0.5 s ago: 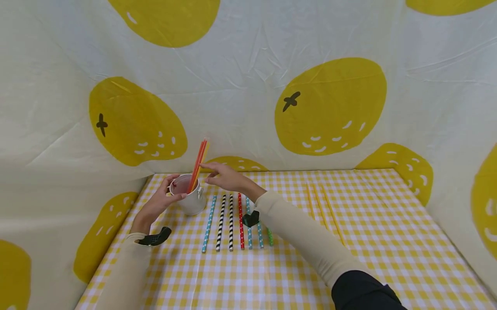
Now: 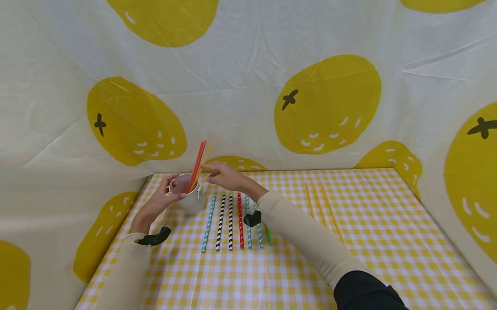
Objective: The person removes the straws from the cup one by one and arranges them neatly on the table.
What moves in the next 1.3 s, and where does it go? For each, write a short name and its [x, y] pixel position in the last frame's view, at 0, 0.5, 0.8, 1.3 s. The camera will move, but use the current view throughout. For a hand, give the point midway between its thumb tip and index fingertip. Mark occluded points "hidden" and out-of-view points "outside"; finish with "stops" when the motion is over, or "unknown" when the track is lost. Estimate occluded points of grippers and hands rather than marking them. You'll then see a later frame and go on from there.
yellow plastic straw: [204, 164] [208, 161] [211, 159] [218, 154]
right hand: [206, 173] [214, 168] [218, 163] [230, 152]

